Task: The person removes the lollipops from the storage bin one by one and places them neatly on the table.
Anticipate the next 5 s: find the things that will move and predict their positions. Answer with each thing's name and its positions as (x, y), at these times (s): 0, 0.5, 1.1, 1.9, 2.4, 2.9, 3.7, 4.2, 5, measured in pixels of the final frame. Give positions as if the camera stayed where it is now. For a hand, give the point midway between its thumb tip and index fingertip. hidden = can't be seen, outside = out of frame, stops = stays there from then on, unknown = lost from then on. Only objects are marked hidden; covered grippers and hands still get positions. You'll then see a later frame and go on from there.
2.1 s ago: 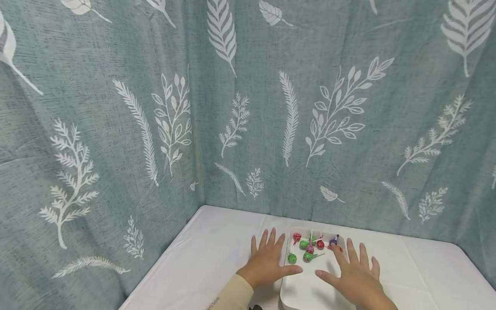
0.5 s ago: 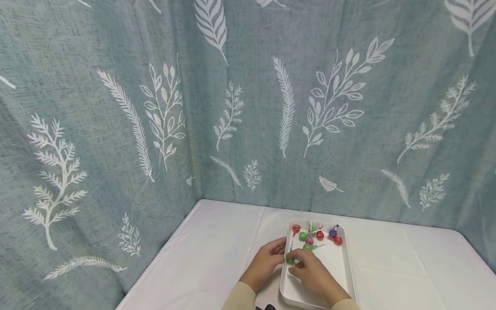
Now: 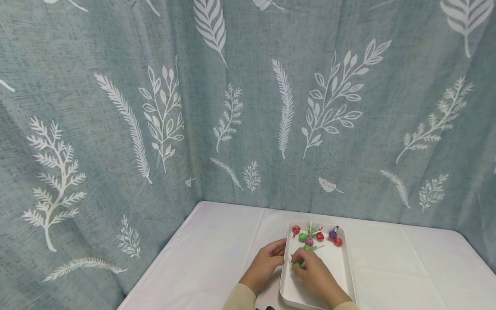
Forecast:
green lollipop: (297, 264) (308, 252) (343, 244) (364, 246) stops
right hand: (282, 261) (295, 250) (329, 237) (356, 240) (356, 236) (361, 236) (349, 228) (321, 220) (291, 239)

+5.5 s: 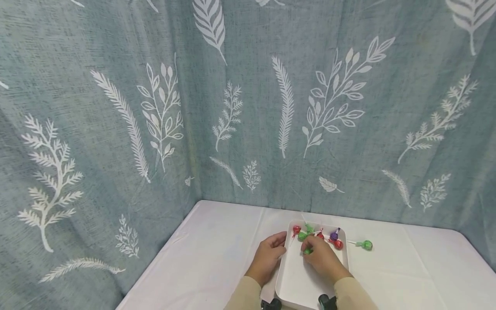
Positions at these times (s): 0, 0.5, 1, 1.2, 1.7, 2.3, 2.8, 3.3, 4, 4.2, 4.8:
green lollipop: (308, 251) (307, 248) (309, 237) (310, 235) (307, 235) (312, 234) (323, 233) (338, 232) (352, 237) (357, 243) (367, 248)
right hand: (293, 249) (290, 245) (294, 232) (294, 231) (292, 232) (299, 229) (313, 228) (324, 226) (339, 231) (345, 236) (358, 243)

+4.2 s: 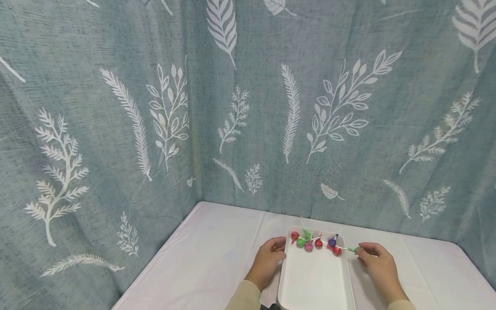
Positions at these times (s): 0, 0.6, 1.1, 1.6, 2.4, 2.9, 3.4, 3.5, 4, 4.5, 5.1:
green lollipop: (357, 251) (367, 256) (366, 260) (365, 261) (365, 260) (364, 256) (364, 256) stops
right hand: (345, 243) (358, 251) (356, 254) (359, 255) (352, 257) (352, 255) (353, 253) (353, 254) (357, 251) (358, 245) (348, 238)

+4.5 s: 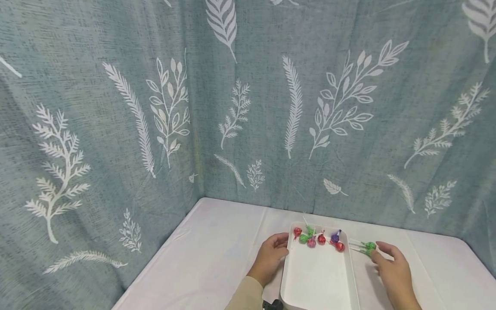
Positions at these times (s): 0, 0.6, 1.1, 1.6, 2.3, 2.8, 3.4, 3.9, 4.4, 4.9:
right hand: (361, 241) (351, 234) (341, 227) (323, 224) (300, 227) (298, 230) (293, 245) (296, 243) (295, 239) (298, 239)

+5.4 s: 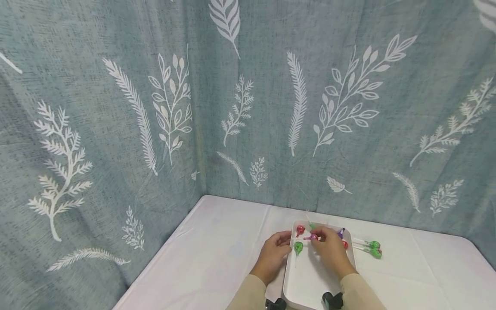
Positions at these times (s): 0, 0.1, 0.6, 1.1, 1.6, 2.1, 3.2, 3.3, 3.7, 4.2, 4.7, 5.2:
pink lollipop: (313, 237) (313, 236) (320, 231) (334, 237) (338, 238) (346, 239) (380, 250) (385, 253) (386, 257) (382, 260) stops
right hand: (300, 234) (301, 233) (306, 229) (321, 231) (326, 232) (331, 233) (366, 242) (371, 245) (372, 252) (368, 254) stops

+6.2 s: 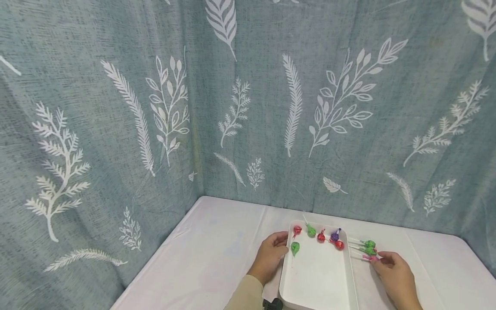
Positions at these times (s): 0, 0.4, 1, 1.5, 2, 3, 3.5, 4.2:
right hand: (363, 253) (364, 249) (359, 239) (335, 235) (315, 231) (286, 231) (283, 242) (284, 244)

